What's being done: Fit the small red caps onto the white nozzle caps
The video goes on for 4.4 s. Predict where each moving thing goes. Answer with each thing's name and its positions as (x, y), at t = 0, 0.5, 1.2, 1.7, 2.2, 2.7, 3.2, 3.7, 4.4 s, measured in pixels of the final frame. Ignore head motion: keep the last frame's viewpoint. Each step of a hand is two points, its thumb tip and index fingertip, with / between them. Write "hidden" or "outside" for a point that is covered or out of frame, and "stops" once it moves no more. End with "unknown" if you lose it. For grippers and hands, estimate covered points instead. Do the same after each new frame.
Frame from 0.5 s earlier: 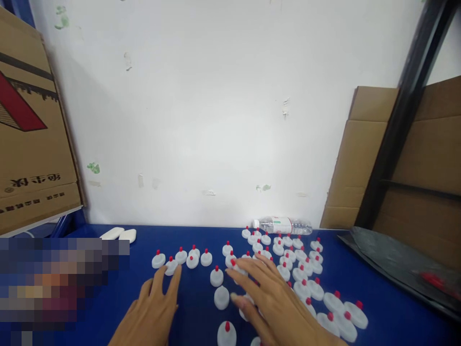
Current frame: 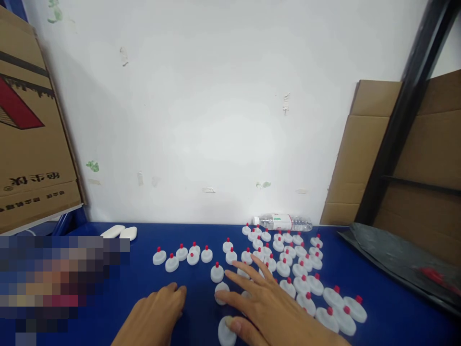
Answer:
white nozzle cap: (221, 293) (243, 297) (239, 302) (232, 293) (226, 286) (197, 312) stops
white nozzle cap: hidden hidden hidden hidden (250, 319) (251, 312) (253, 291) (241, 316) (241, 317)
left hand: (166, 306)/(179, 317) (204, 297)/(220, 300) (202, 307)/(232, 297) unknown
right hand: (228, 324)/(217, 299) (233, 317)/(233, 293) (241, 317)/(237, 304) (245, 314)/(231, 308) (244, 297)/(235, 282) (246, 320)/(242, 312) (265, 288)/(247, 288) (238, 309)/(238, 306) (277, 252)/(267, 255)

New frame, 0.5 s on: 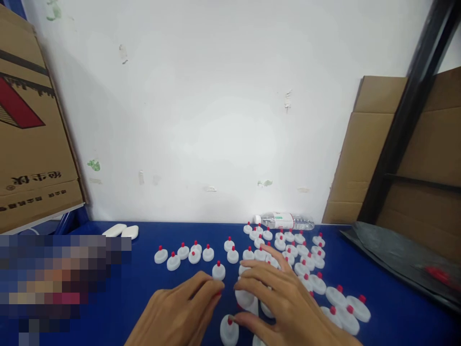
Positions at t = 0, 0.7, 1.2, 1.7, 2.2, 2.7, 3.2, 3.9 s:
white nozzle cap: (245, 296) (241, 301) (234, 292) (228, 284) (198, 310) stops
white nozzle cap: hidden hidden hidden (251, 318) (253, 311) (255, 290) (243, 315) (243, 316)
left hand: (205, 296)/(222, 299) (203, 306)/(234, 296) unknown
right hand: (235, 316)/(235, 292) (242, 316)/(239, 303) (247, 314)/(233, 308) (246, 296)/(237, 281) (247, 318)/(243, 311) (266, 287)/(248, 287) (240, 308)/(240, 305) (279, 251)/(269, 254)

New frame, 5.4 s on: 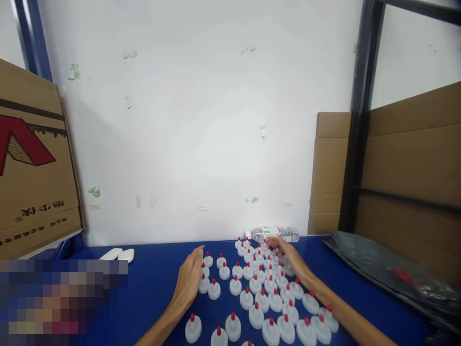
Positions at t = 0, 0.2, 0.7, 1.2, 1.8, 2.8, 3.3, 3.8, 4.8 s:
white nozzle cap: (208, 260) (218, 260) hidden hidden hidden hidden hidden hidden hidden
left hand: (199, 251)/(204, 247) (210, 249)/(214, 245) (193, 248)/(203, 250) (199, 251)/(205, 252) (200, 251)/(205, 252) (199, 251)/(203, 250) (191, 250)/(195, 254) (180, 258)/(180, 263) (183, 263)/(182, 264)
right hand: (279, 234)/(268, 238) (272, 239)/(260, 240) (278, 235)/(267, 240) (270, 243)/(267, 240) (270, 244)/(267, 240) (271, 244)/(268, 239) (276, 242)/(276, 237) (286, 257)/(286, 250) (286, 258)/(287, 253)

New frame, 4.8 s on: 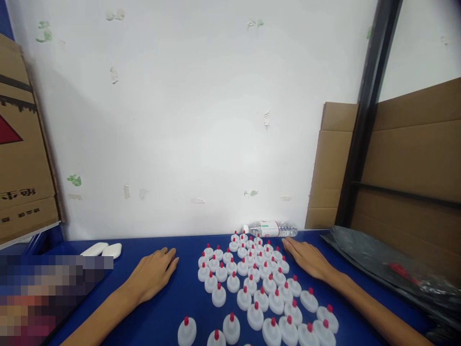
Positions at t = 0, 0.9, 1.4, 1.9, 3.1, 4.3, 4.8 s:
white nozzle cap: hidden hidden hidden hidden (216, 312) (211, 326) (213, 331)
left hand: (176, 258)/(175, 259) (176, 258)/(175, 263) (183, 261)/(174, 280) (201, 296)/(190, 313) (209, 299)/(204, 314) (203, 264)/(185, 289) (193, 300)/(188, 312)
right hand: (285, 253)/(285, 247) (285, 241)/(289, 252) unknown

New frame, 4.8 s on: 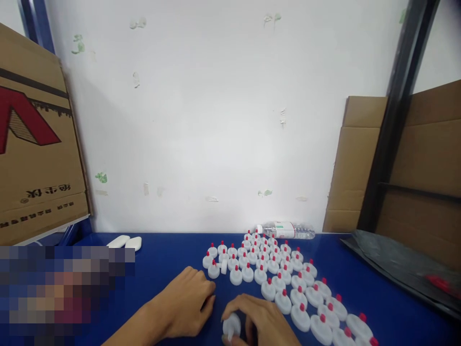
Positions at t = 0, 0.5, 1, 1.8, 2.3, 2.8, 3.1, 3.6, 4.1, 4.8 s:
white nozzle cap: (214, 271) (215, 271) (221, 270) (238, 292) (242, 294) (240, 303) (238, 303) stops
white nozzle cap: hidden hidden hidden (226, 267) (226, 267) (226, 267) (226, 267) (234, 278) (243, 294) (244, 317)
small red cap: (214, 262) hidden hidden (227, 288) (212, 293) (200, 296) stops
small red cap: hidden hidden hidden hidden (223, 262) (223, 262) (224, 268) (227, 279) (231, 292) hidden
left hand: (210, 294)/(206, 305) (212, 266)/(212, 273) (218, 261)/(215, 269) (234, 273)/(222, 297) (202, 278)/(188, 284) (210, 261)/(206, 277) (214, 267)/(227, 258) (227, 273)/(226, 276) (235, 297)/(231, 302) (207, 270)/(212, 278)
right hand: outside/(222, 324) (228, 318)/(224, 304) (236, 292)/(233, 274) (229, 302)/(229, 280) (238, 300)/(235, 287) (239, 309)/(237, 303) (240, 309)/(236, 303) (238, 302)/(237, 269) (230, 311)/(234, 278) (246, 310)/(237, 311)

